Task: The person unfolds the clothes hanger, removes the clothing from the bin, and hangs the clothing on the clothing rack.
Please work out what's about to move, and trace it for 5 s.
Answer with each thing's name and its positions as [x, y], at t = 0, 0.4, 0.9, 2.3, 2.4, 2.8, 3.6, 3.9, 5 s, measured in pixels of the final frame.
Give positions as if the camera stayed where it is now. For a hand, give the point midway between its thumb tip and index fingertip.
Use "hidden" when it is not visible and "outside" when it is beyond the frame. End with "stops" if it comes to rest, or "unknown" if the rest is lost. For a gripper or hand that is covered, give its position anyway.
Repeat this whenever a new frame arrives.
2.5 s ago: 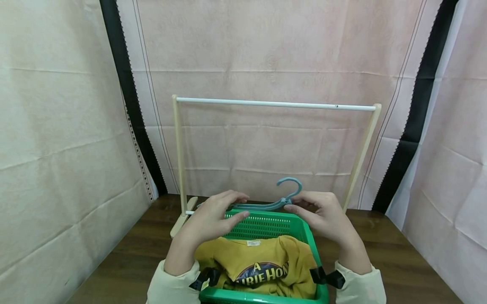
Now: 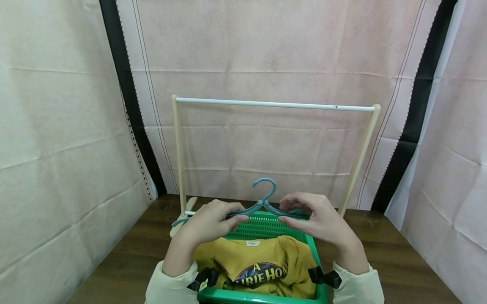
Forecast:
blue folding clothes hanger: [263, 203] [262, 205] [256, 206] [253, 207] [251, 207] [251, 206] [246, 204] [244, 203] [247, 206]
right hand: [279, 213] [279, 217] [275, 220] [284, 216] [285, 215] [289, 213] [298, 210] [301, 211] [291, 209]

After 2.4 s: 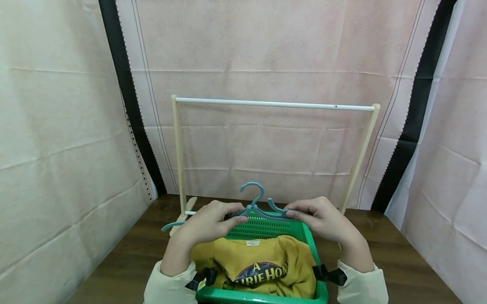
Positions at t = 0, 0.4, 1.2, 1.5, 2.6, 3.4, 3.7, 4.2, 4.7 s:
right hand: [285, 214] [289, 212] [298, 210] [301, 211] [291, 209] [275, 209] [278, 209] [281, 210] [281, 212]

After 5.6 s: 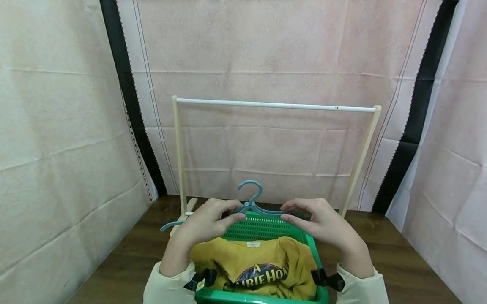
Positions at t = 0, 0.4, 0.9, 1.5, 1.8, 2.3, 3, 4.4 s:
blue folding clothes hanger: [250, 204] [249, 204] [250, 206] [261, 203] [269, 211] [273, 212] [292, 210] [316, 203]
left hand: [242, 219] [241, 219] [243, 220] [245, 220] [251, 224] [252, 227] [229, 231] [222, 243]
right hand: [281, 215] [279, 217] [278, 219] [283, 220] [275, 224] [276, 223] [296, 218] [317, 211]

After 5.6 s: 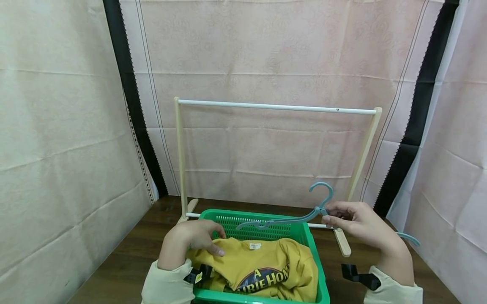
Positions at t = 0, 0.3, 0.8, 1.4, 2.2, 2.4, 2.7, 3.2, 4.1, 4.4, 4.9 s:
blue folding clothes hanger: [320, 210] [320, 210] [322, 210] [328, 207] [331, 202] [328, 202] [322, 203] [322, 196] [319, 199] [317, 200] [310, 196]
yellow printed T-shirt: [258, 270] [258, 270] [258, 266] [254, 257] stops
left hand: [224, 247] [229, 241] [230, 227] [221, 208] [220, 207] [220, 207] [223, 208] [234, 211] [230, 208] [230, 207] [234, 206]
right hand: [322, 219] [322, 219] [324, 219] [330, 216] [332, 211] [329, 211] [323, 210] [323, 207] [321, 208] [318, 209] [312, 207]

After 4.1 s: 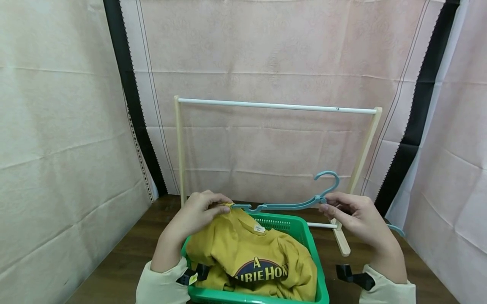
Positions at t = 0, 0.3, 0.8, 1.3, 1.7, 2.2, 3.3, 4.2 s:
blue folding clothes hanger: [320, 198] [317, 199] [310, 196] [304, 196] [295, 197] [291, 199] stops
left hand: [230, 207] [230, 206] [234, 205] [235, 204] [238, 204] [236, 212] [236, 213] [241, 207]
right hand: [322, 208] [318, 208] [312, 206] [305, 206] [298, 205] [294, 207] [294, 209] [291, 210]

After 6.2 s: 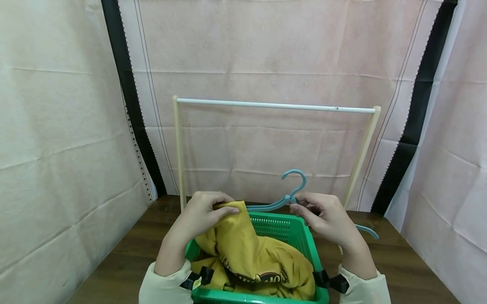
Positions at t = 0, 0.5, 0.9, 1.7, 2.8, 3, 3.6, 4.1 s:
blue folding clothes hanger: [290, 198] [290, 197] [277, 203] [283, 200] [281, 203] [277, 204] [266, 208] [254, 197]
left hand: [236, 210] [237, 206] [244, 204] [240, 213] [242, 214] [244, 214] [249, 218] [237, 210]
right hand: [290, 208] [290, 209] [279, 214] [284, 211] [283, 214] [280, 214] [267, 217] [301, 215]

